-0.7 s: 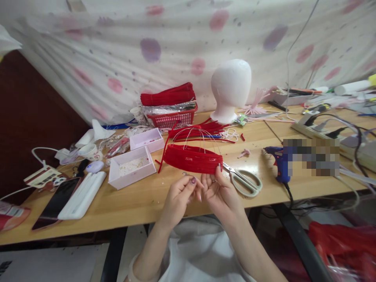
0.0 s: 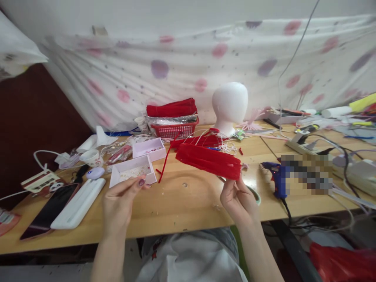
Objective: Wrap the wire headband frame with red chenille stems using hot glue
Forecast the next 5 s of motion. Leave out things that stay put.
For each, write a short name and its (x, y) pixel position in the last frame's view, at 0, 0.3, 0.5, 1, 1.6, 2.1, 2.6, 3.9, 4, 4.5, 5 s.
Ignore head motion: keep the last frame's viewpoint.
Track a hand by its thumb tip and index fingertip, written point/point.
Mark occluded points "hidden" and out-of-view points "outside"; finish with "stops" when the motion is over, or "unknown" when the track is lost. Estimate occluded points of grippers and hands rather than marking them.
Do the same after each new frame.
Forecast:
red chenille-wrapped wire headband frame: (208, 158) (229, 150) (238, 149) (237, 154) (210, 169) (217, 172) (232, 169) (183, 181) stops
left hand: (145, 179)/(139, 177) (150, 167)/(150, 164) (175, 170)/(172, 147) (221, 151)/(213, 179) (210, 178)/(213, 193) (167, 167)/(168, 174) (182, 178)/(182, 175) (160, 155)/(159, 157) (158, 152)/(153, 155) (165, 168)/(159, 171) (178, 180)/(172, 182)
right hand: (233, 174)/(235, 163) (247, 171)/(252, 162) (256, 174)/(264, 167) (255, 177)/(259, 166) (240, 179)/(242, 167) (259, 180)/(253, 169) (276, 184)/(268, 174) (218, 183)/(218, 188) (220, 181)/(221, 185) (159, 208)/(171, 165) (199, 178)/(193, 175)

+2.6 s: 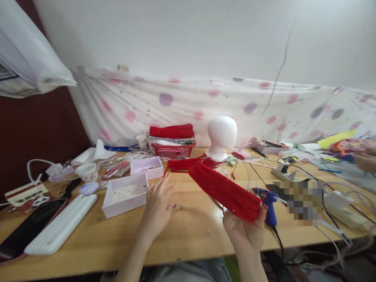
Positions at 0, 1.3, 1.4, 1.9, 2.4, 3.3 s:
red chenille-wrapped wire headband frame: (226, 189) (183, 199) stops
left hand: (179, 197)/(180, 194) (159, 174)/(157, 175) (158, 170)/(153, 173) (170, 185)/(162, 187) (179, 197)/(172, 200) (187, 211)/(189, 197)
right hand: (261, 205)/(255, 196) (212, 204)/(213, 211) (215, 202)/(215, 207) (158, 226)/(171, 183) (196, 197)/(191, 194) (195, 201)/(194, 192)

